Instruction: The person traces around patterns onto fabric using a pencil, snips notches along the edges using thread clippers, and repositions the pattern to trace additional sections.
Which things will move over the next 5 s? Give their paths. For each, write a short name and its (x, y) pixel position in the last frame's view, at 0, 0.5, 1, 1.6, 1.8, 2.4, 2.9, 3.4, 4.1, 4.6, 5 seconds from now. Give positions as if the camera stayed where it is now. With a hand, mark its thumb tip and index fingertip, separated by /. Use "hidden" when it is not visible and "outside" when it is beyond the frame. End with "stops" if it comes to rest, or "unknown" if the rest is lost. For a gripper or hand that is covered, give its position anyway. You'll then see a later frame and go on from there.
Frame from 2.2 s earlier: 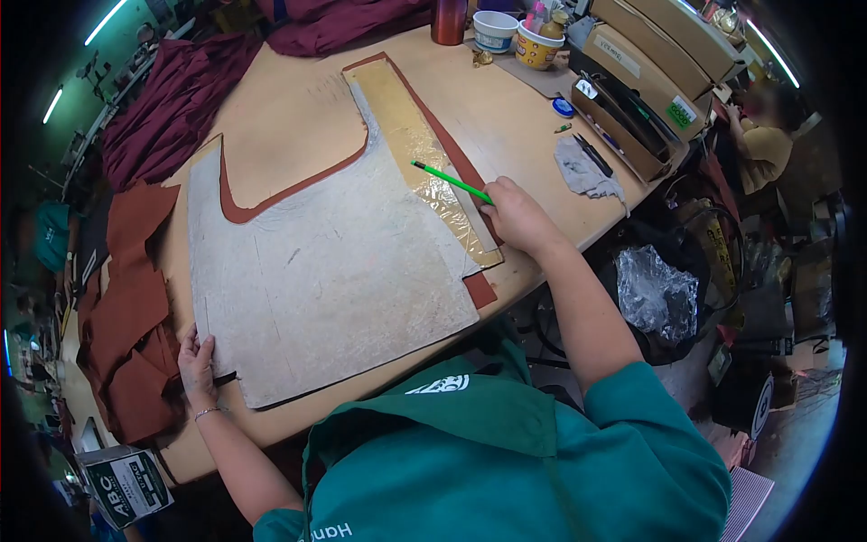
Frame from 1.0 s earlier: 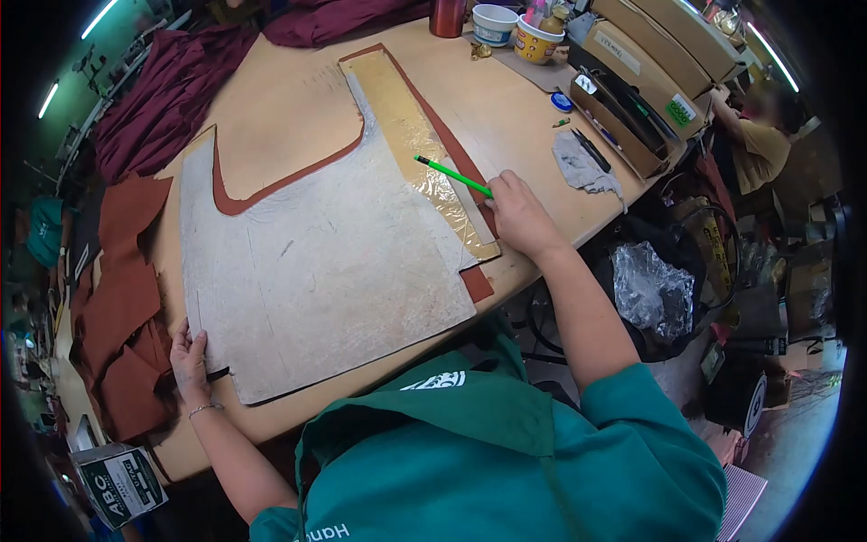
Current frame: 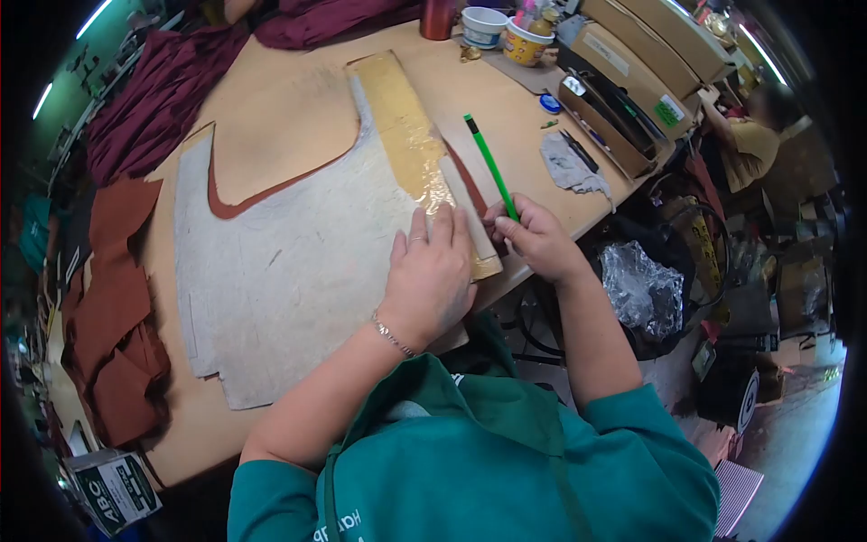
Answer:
grey bag pattern with yellow tape: (318, 264) (337, 255) (333, 256) (321, 262) (321, 262) (321, 262) (321, 262) (322, 265) (326, 263) (332, 255) (333, 258)
green pencil: (493, 171) (516, 180) (544, 185) (504, 193) (492, 199) (518, 196) (533, 192) (555, 203) (572, 242) (585, 223) (492, 181)
awl with round wooden handle: hidden (498, 238) (510, 242) (478, 248) (459, 271) (475, 259) (481, 253) hidden hidden hidden hidden
left hand: (463, 282)/(457, 214) (449, 294)/(457, 232) (446, 294)/(454, 233) (484, 262)/(476, 236) (473, 258)/(470, 258) (464, 255)/(470, 266) (454, 255)/(463, 259) (481, 302)/(470, 268) (456, 302)/(472, 273) (455, 300)/(465, 278) (448, 303)/(461, 280)
right hand: (495, 221)/(489, 221) (511, 236)/(495, 233) (532, 244)/(515, 236) (503, 245)/(491, 246) (495, 252)/(483, 252) (483, 253)/(495, 236) (499, 244)/(506, 236) (530, 254)/(535, 246) (583, 267)/(579, 260) (566, 253)/(569, 255) (465, 236)/(467, 232)

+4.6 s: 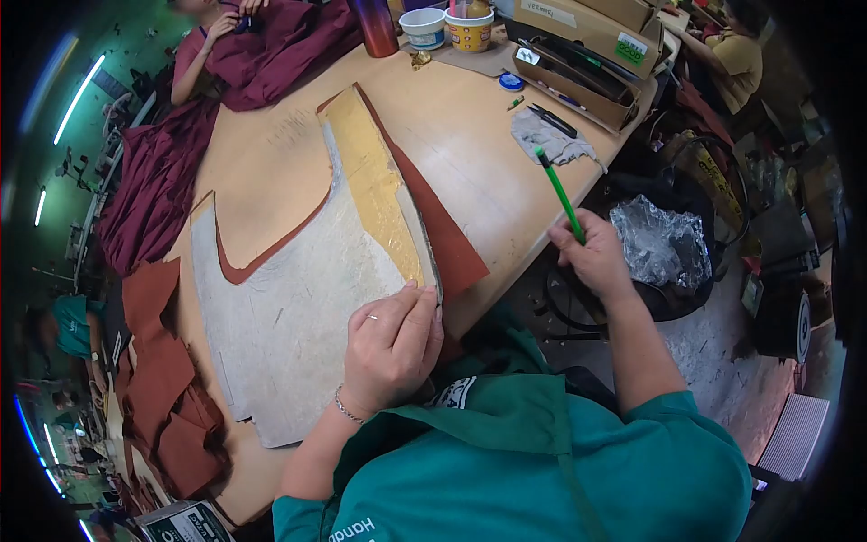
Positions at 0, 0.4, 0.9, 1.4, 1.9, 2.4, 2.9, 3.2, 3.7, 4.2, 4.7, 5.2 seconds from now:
grey bag pattern with yellow tape: (317, 298) (318, 300) (316, 308) (326, 311) (323, 306) (325, 303) (392, 273) (530, 147) (751, 50) (752, 81) (353, 274) (365, 290)
green pencil: (562, 198) (442, 190) (442, 150) (532, 164) (496, 134) (493, 145) stops
rust-brown fabric bag panel: (284, 247) (284, 247) (284, 247) (284, 247) (284, 247) (284, 247) (284, 247) (284, 247) (284, 327) (266, 340) (162, 528) outside
left hand: (432, 314)/(432, 292) (424, 319)/(425, 296) (419, 359)/(421, 338) (454, 327)/(461, 311) (453, 312)/(457, 295) (455, 300)/(457, 285) (232, 356)/(221, 359) (249, 374)/(213, 379) (243, 372)/(234, 379) (213, 372)/(210, 359) outside outside
right hand: (550, 235)/(555, 235) (425, 252)/(433, 245) (409, 183)/(421, 182) (601, 216)/(522, 234) (486, 175)/(497, 171) (431, 210)/(415, 238) (572, 199)/(550, 170) (750, 195)/(744, 156) unknown

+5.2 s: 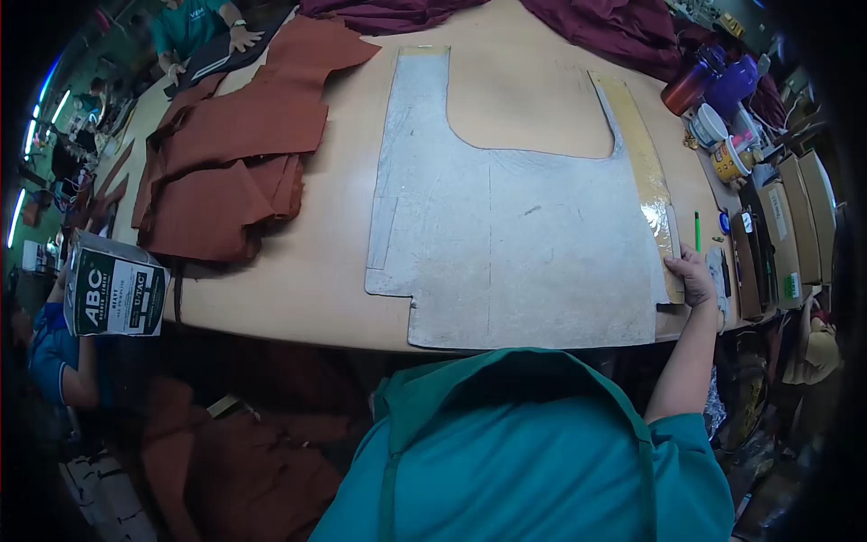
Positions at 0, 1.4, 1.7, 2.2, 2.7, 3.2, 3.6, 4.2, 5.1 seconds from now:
grey bag pattern with yellow tape: (531, 241) (510, 240) stops
rust-brown fabric bag panel: (291, 81) (300, 53) (304, 52) (339, 101) (334, 116) (358, 122) (422, 106) (580, 142) (558, 124)
pile of rust-brown fabric pieces: (224, 183) (224, 183) (224, 183) (224, 183) (255, 189) (262, 209) (259, 201) (234, 194) (220, 178)
left hand: (193, 531)/(191, 536) (309, 56)/(301, 63) (310, 50)/(302, 57) (392, 105)/(390, 100) (167, 170)/(155, 149) (150, 178)/(151, 174) (154, 188)/(149, 185) (128, 195)/(119, 211) (118, 115)/(96, 122)
right hand: (667, 259)/(661, 245) (658, 242)/(667, 237) (658, 243)/(667, 237) (456, 128)/(441, 156) (397, 80)/(382, 93) (429, 64)/(414, 69) (512, 14)/(503, 16) (731, 182)/(741, 189) (604, 160)/(614, 151)

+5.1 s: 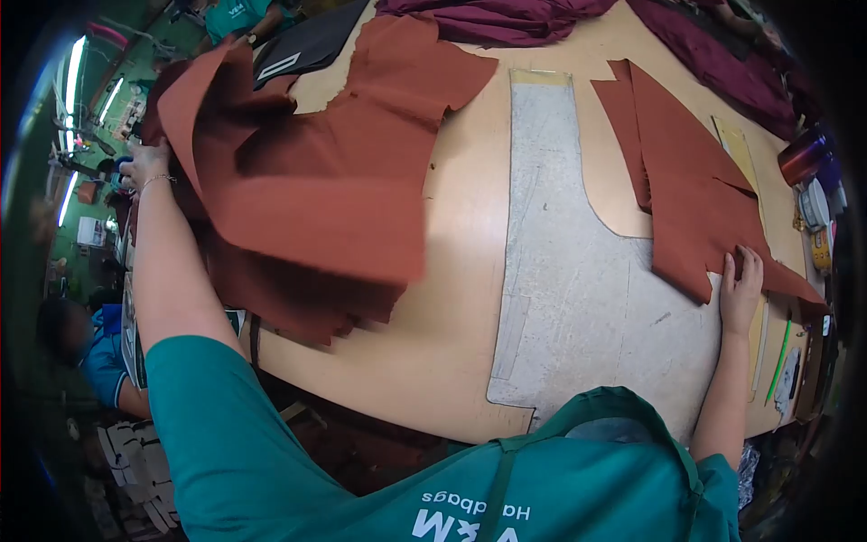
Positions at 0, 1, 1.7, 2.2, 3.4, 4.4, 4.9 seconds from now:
rust-brown fabric bag panel: (691, 196) (699, 215) (681, 394) (691, 314) (669, 355) (714, 292) (668, 330)
pile of rust-brown fabric pieces: (298, 203) (293, 182) stops
left hand: (163, 137)/(136, 145) (626, 325)/(629, 269) unknown
right hand: (732, 257)/(742, 247) (704, 291)/(715, 275) (743, 414)/(746, 403) (767, 365)/(778, 350) (757, 403)/(762, 405) (786, 355)/(787, 341) (739, 403)/(766, 367)

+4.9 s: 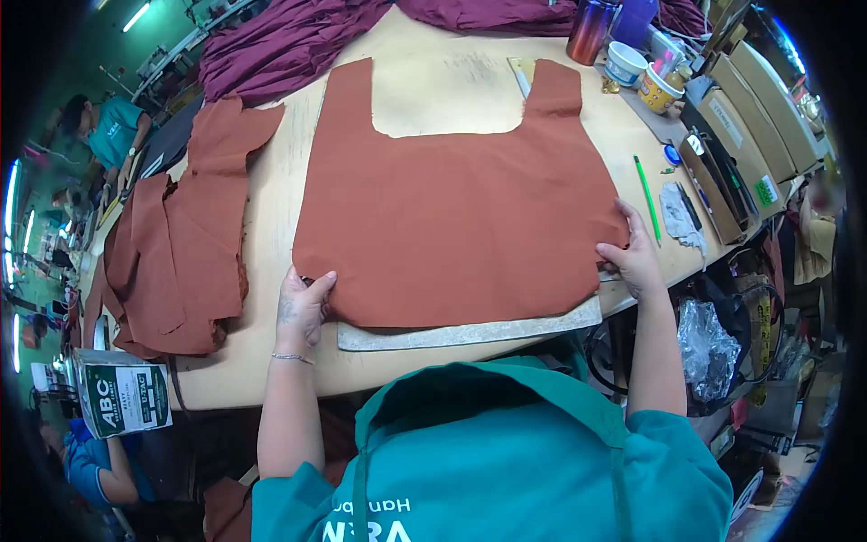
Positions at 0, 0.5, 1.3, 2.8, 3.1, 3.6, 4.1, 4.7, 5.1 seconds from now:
rust-brown fabric bag panel: (454, 224) (459, 237) (490, 219) (492, 203) stops
black thread clippers: (690, 207) (690, 207) (697, 187) (564, 104) (551, 106) (534, 102) (540, 110) (536, 108) (532, 104)
left hand: (331, 269)/(322, 249) (322, 308)/(318, 319) (516, 119)/(517, 104) (524, 112)/(523, 103) stops
right hand: (600, 249)/(614, 204) (611, 268)/(621, 234) (698, 200)/(706, 195) (563, 110)/(571, 104) (560, 117)/(565, 112) (544, 112)/(548, 109) (553, 117)/(556, 116) (546, 116)/(551, 117) (546, 113)/(548, 111)

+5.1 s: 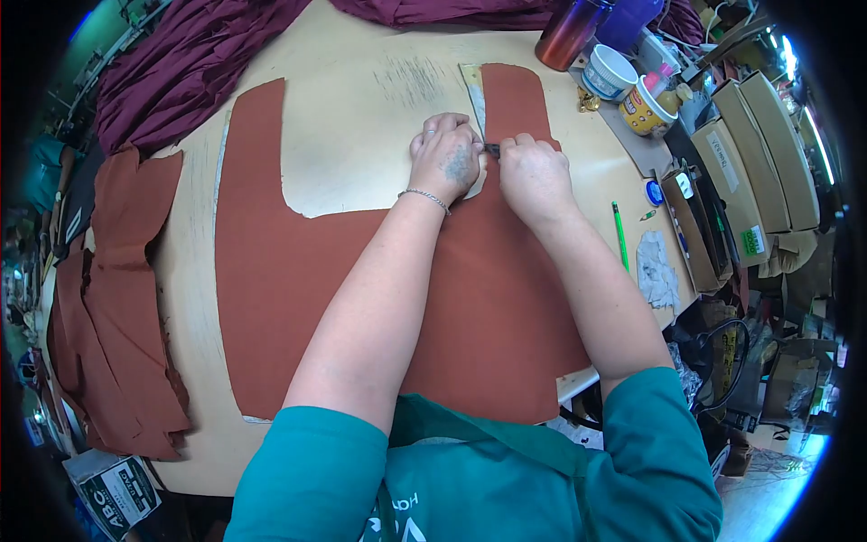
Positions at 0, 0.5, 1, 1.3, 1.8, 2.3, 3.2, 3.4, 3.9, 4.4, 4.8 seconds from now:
rust-brown fabric bag panel: (436, 298) (436, 298) (436, 298) (436, 298) (436, 298) (436, 298) (397, 335) (393, 356) (392, 356) (393, 323) (394, 307)
black thread clippers: (492, 149) (509, 169) (497, 169) (493, 167) (542, 189) (623, 199) (664, 262) stops
left hand: (477, 147)/(474, 146) (481, 166)/(479, 159) (480, 163)/(474, 162) (480, 162)/(474, 160) (484, 158)/(475, 149) (211, 405)/(235, 400) (239, 378)/(228, 383) (242, 403)/(234, 411) (292, 336)/(252, 298) (280, 283)/(240, 250) (253, 379)/(225, 347)
right hand: (510, 162)/(513, 157) (524, 177)/(530, 176) (516, 176)/(519, 176) (513, 176)/(514, 174) (545, 202)/(554, 190) (620, 212)/(626, 197) (584, 300)/(599, 285) (572, 305)/(587, 290) (463, 238)/(495, 190) (474, 161)/(512, 138) (589, 278)/(587, 271)

